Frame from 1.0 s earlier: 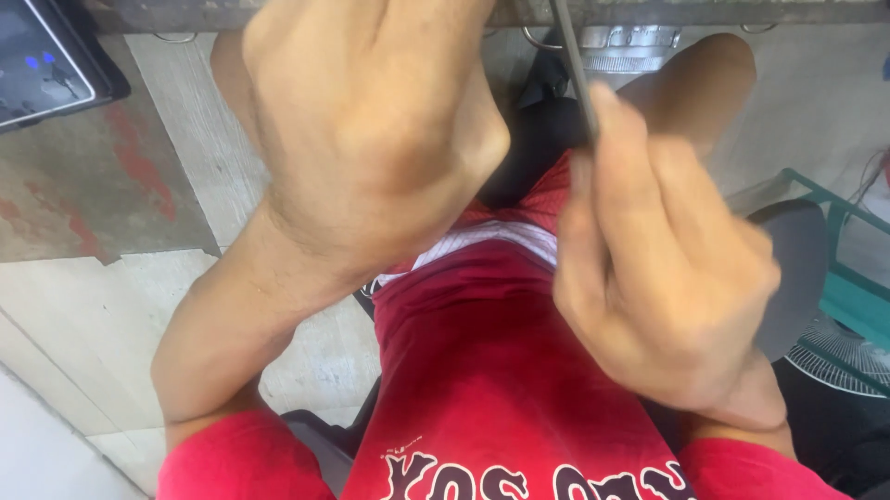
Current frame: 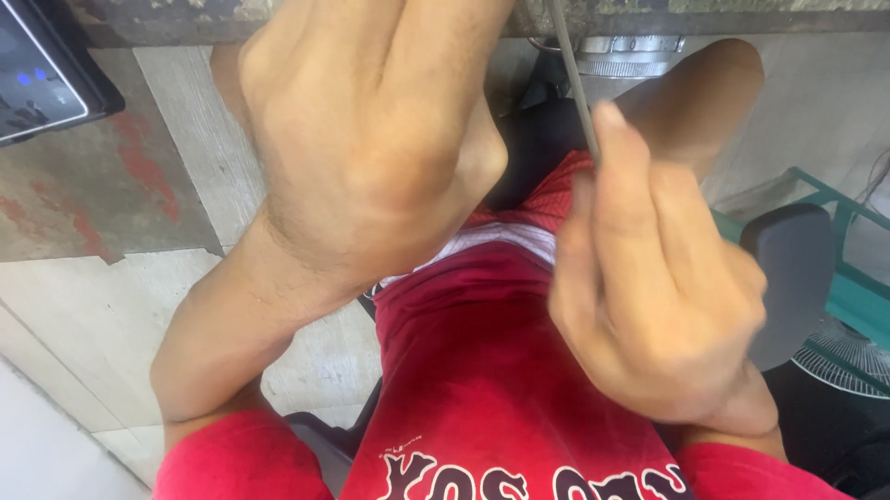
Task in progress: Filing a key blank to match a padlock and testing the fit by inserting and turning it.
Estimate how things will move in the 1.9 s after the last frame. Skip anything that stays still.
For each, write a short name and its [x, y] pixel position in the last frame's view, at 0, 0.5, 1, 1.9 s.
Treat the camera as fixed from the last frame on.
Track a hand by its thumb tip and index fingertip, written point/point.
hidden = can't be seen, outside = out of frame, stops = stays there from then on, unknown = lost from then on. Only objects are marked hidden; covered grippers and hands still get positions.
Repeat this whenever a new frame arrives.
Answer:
thin metal file: [576, 81] [613, 69] [584, 49] hidden
left hand: [376, 54]/outside [363, 61]/[464, 10] [360, 43]/outside [651, 141]/[660, 102]
right hand: [597, 173]/[609, 112] [635, 150]/[642, 77] [598, 120]/[617, 42] [582, 187]/[673, 162]

